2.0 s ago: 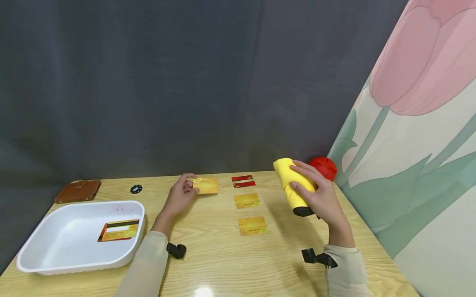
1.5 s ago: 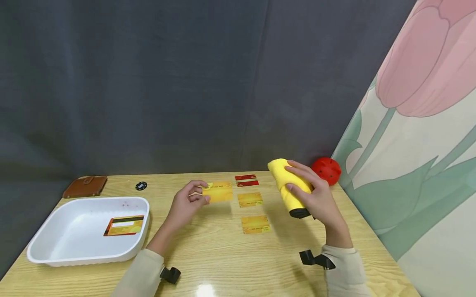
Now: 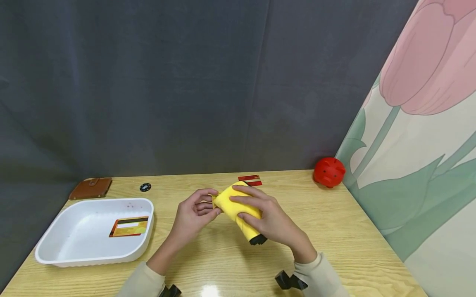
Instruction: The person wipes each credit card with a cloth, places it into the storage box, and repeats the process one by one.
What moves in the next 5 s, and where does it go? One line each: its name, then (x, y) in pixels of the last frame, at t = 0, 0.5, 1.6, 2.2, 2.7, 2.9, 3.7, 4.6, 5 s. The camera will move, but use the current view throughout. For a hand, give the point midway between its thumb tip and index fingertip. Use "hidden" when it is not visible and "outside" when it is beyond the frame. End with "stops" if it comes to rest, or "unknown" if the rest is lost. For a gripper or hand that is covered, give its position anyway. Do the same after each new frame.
rolled yellow cloth: (241, 212) (256, 202) (272, 194) (272, 194) (272, 195) (272, 195) (242, 213) (254, 203) (268, 195)
yellow credit card: (214, 200) (223, 197) (220, 200) (211, 191) (210, 186) (216, 192) (213, 200) (224, 199) (218, 191)
left hand: (225, 203) (219, 200) (211, 200) (202, 190) (205, 189) (210, 194) (222, 200) (221, 199) (212, 192)
right hand: (239, 209) (255, 195) (272, 186) (272, 186) (272, 187) (272, 187) (240, 208) (252, 196) (268, 185)

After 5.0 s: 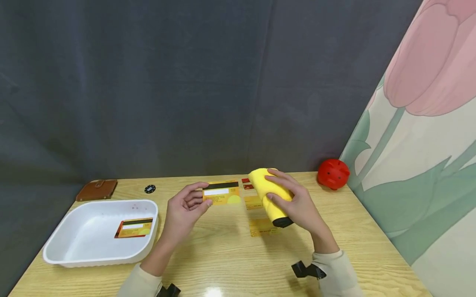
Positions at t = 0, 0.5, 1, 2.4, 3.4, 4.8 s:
rolled yellow cloth: (271, 197) (279, 194) (279, 194) (280, 194) (279, 195) (286, 193)
yellow credit card: (222, 193) (166, 182) (129, 198) (138, 219) (137, 223) hidden
left hand: (215, 194) (158, 187) (124, 202) (133, 212) (129, 219) (200, 198)
right hand: (271, 187) (280, 183) (281, 183) (281, 183) (280, 185) (288, 183)

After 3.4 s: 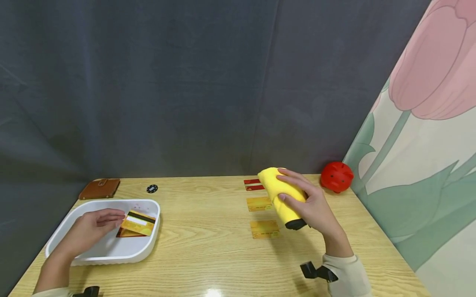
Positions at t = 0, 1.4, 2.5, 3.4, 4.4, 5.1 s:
rolled yellow cloth: (283, 197) (290, 195) (296, 194) stops
yellow credit card: (265, 229) (265, 229) (265, 229) (266, 229) (263, 229) (239, 210)
left hand: (130, 219) (203, 198) (254, 216) (262, 228) (258, 227) (234, 210)
right hand: (284, 187) (292, 185) (298, 183) stops

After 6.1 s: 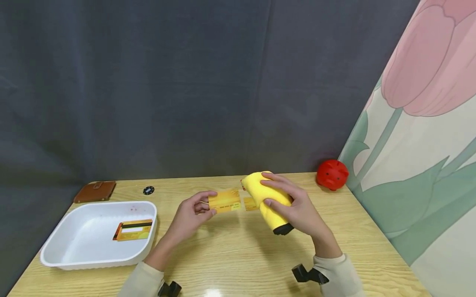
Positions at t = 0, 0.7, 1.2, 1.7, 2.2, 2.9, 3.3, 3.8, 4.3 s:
rolled yellow cloth: (268, 202) (248, 215) (245, 214) (257, 206) (267, 199) (271, 197) stops
yellow credit card: (225, 201) (219, 205) (218, 203) (228, 202) (230, 205) (236, 210) (233, 212) (229, 208) (227, 203)
left hand: (222, 203) (226, 205) (228, 203) (227, 204) (226, 206) (230, 212) (227, 211) (224, 208) (221, 199)
right hand: (268, 194) (245, 208) (243, 209) (255, 199) (268, 190) (272, 188) stops

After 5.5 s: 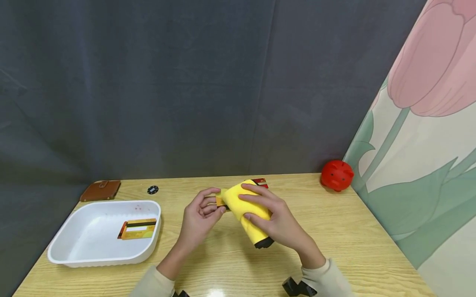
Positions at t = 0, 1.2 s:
rolled yellow cloth: (248, 213) (269, 198)
yellow credit card: (223, 200) (234, 199)
right hand: (247, 207) (270, 189)

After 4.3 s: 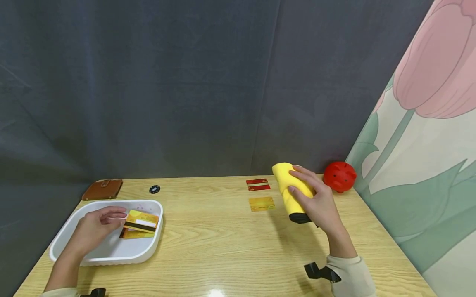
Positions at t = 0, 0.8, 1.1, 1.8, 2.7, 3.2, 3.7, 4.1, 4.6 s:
rolled yellow cloth: (293, 192) (296, 191) (297, 191) (301, 189) (302, 190) (302, 190) (302, 190) (303, 191) (299, 191)
yellow credit card: (262, 204) (262, 204) (262, 204) (262, 204) (262, 204) (263, 204) (258, 202) (255, 205) (242, 206)
left hand: (132, 217) (183, 200) (224, 192) (250, 197) (260, 203) (260, 205) (255, 203) (250, 200) (237, 204)

